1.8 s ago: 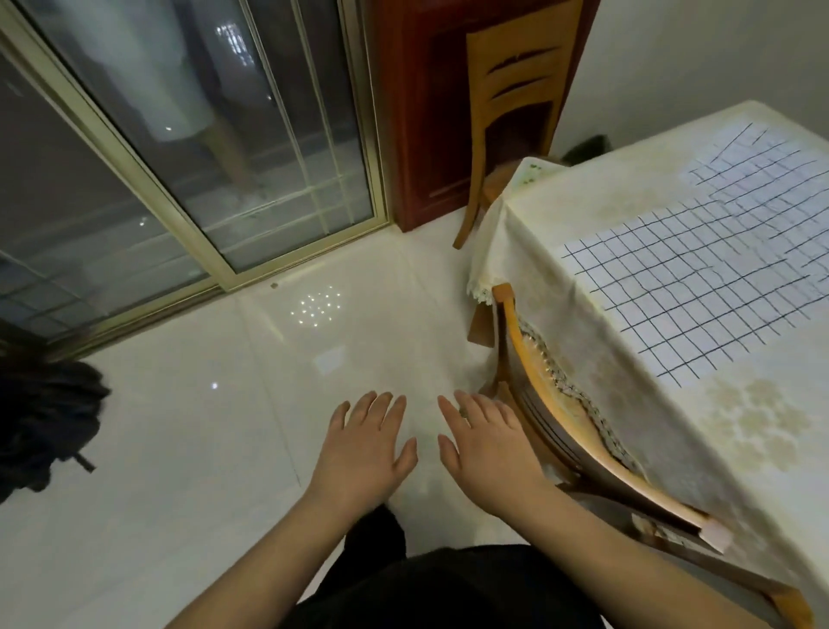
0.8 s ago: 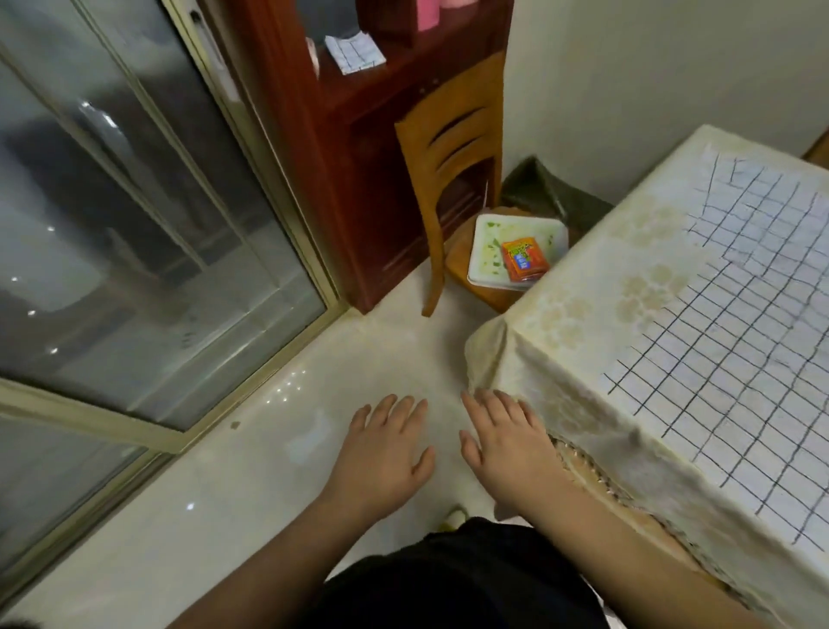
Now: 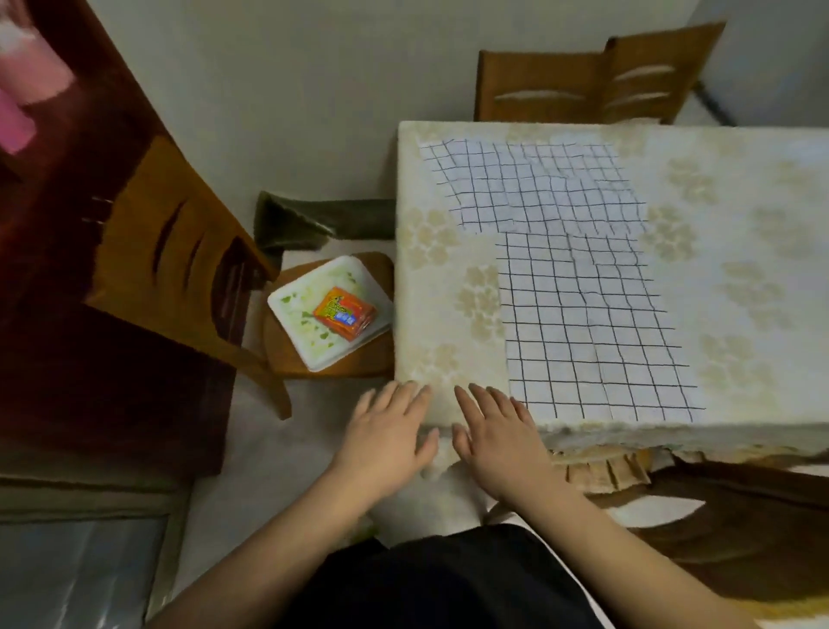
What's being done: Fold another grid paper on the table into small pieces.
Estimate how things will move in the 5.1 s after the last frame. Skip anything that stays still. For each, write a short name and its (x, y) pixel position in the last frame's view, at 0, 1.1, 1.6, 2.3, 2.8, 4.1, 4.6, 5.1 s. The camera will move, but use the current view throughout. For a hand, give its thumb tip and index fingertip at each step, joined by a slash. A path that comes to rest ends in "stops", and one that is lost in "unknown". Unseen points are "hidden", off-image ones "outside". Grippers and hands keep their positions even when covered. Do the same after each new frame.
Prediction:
white grid paper with black lines: (589, 324) (589, 324) (574, 320) (573, 316) (584, 301) (544, 243) (488, 282) (510, 303)
left hand: (436, 428)/(425, 391) (549, 307)/(551, 294) (547, 315)/(539, 295) (542, 307)/(534, 299) (554, 290)/(547, 297) (480, 190)/(480, 191) (452, 174)/(456, 177) (501, 206)/(501, 206)
right hand: (459, 429)/(466, 404) (582, 344)/(591, 327) (610, 324)/(609, 307) (619, 295)/(617, 302) (623, 296)/(622, 288) (637, 274)/(636, 271) (599, 297)/(607, 299) (611, 330)/(607, 327)

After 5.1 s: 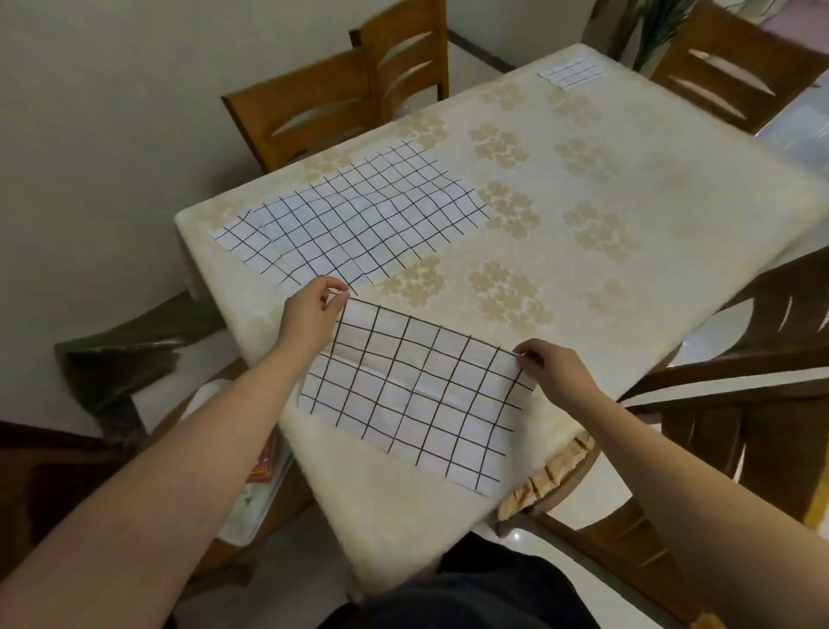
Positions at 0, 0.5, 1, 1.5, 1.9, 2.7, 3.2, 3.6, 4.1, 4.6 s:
white grid paper with black lines: (414, 389) (419, 378) (417, 384) (424, 381) (468, 401) stops
left hand: (345, 294)/(345, 292) (361, 308)/(348, 296) (348, 338)/(343, 316) (379, 327)/(377, 295) (471, 347)/(468, 299) (427, 376)/(413, 370) (423, 374)/(419, 378) (430, 370)/(428, 372) (425, 377)/(426, 383) (426, 393)/(420, 390)
right hand: (521, 357)/(515, 353) (511, 354)/(501, 338) (441, 426)/(431, 400) (429, 427)/(422, 401) (501, 406)/(487, 385) (515, 394)/(525, 389) (482, 375)/(488, 350) (496, 374)/(500, 344) (496, 373)/(500, 344) (510, 378)/(515, 350)

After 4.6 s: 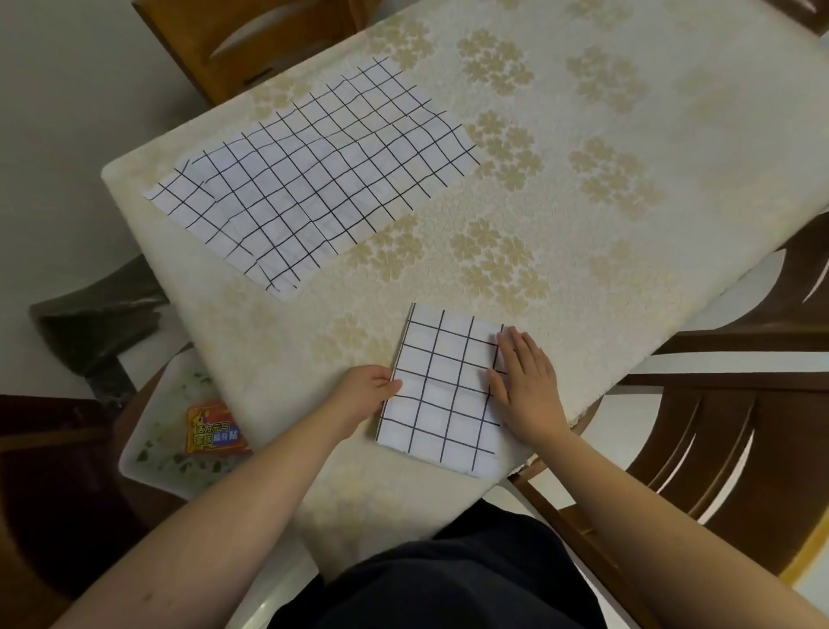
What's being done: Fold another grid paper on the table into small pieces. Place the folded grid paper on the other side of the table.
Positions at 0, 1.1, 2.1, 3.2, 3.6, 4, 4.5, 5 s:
white grid paper with black lines: (444, 388) (432, 399) (405, 416) (401, 407) (384, 431) (362, 516) outside outside
left hand: (398, 382)/(394, 376) (386, 364)/(389, 370) (347, 439)/(340, 428) (340, 399)/(352, 396) (320, 429)/(330, 419) (291, 489)/(304, 486) (404, 602)/(406, 586) outside
right hand: (492, 368)/(501, 333) (497, 385)/(503, 378) (457, 454)/(469, 434) (445, 405)/(440, 392) (422, 418)/(435, 425) (418, 512)/(418, 523) outside outside

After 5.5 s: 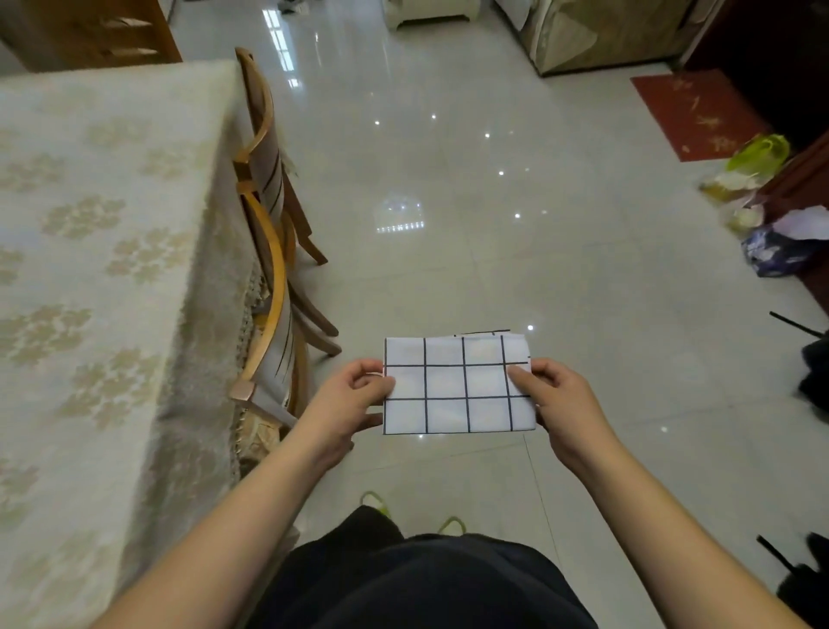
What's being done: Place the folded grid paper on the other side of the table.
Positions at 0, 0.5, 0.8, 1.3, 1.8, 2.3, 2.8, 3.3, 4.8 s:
white grid paper with black lines: (457, 384) (439, 278) (431, 222) (444, 140) (426, 83) (366, 46) (358, 7) outside outside
left hand: (394, 381)/(393, 367) (385, 270)/(389, 270) (380, 212)/(385, 215) (403, 132)/(404, 137) (388, 82)/(383, 81) (332, 52)/(329, 50) (328, 12)/(324, 10) outside outside
right hand: (511, 369)/(508, 370) (486, 264)/(484, 265) (477, 207)/(474, 209) (480, 130)/(481, 129) (458, 74)/(454, 69) (394, 32)/(391, 28) outside outside outside

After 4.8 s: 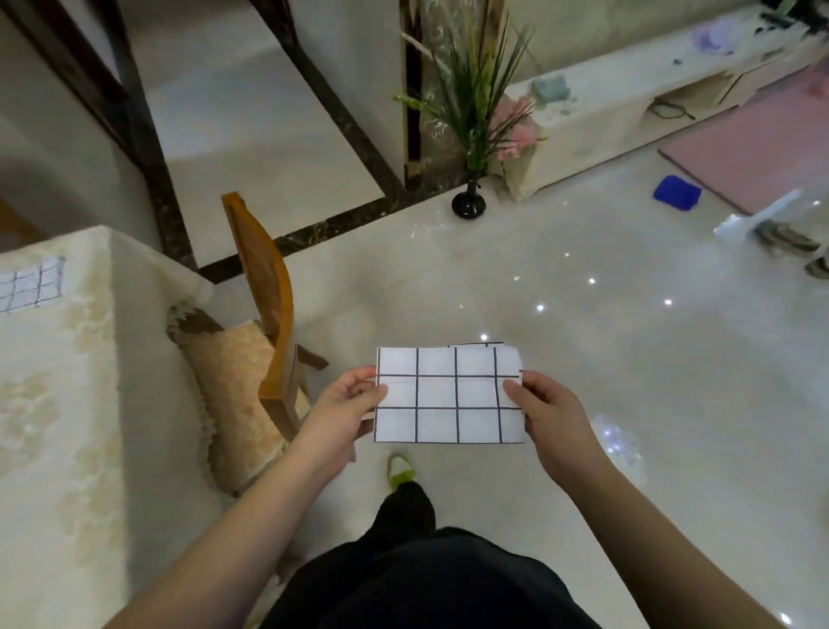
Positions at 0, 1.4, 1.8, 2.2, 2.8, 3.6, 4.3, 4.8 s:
white grid paper with black lines: (449, 394) (358, 142) (295, 114) (247, 94) (163, 79) (22, 115) outside outside
left hand: (384, 388)/(385, 372) (319, 151)/(314, 147) (258, 124)/(253, 124) (214, 105)/(210, 103) (143, 99)/(137, 102) (11, 137)/(2, 141) outside (16, 238)/(15, 241)
right hand: (509, 385)/(498, 376) (387, 116)/(381, 117) (316, 86)/(310, 81) (261, 66)/(256, 65) (167, 52)/(157, 47) (15, 90)/(1, 88) outside outside

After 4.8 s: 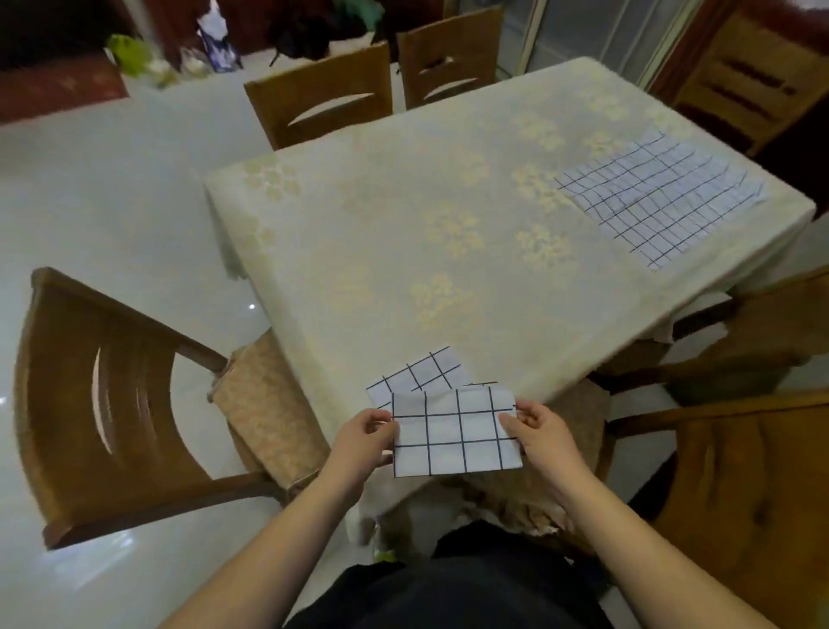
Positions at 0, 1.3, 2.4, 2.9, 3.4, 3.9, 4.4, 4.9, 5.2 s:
white grid paper with black lines: (455, 431) (426, 389) stops
left hand: (396, 425)/(397, 422) (383, 396)/(363, 391) (421, 411)/(395, 374) (408, 396)/(387, 382) (392, 432)/(364, 424) (266, 598)/(224, 556) outside outside outside
right hand: (503, 417)/(504, 404) (457, 353)/(460, 343) (425, 391)/(416, 357) (433, 367)/(424, 346) (411, 417)/(403, 391) (289, 558)/(284, 500) outside outside outside

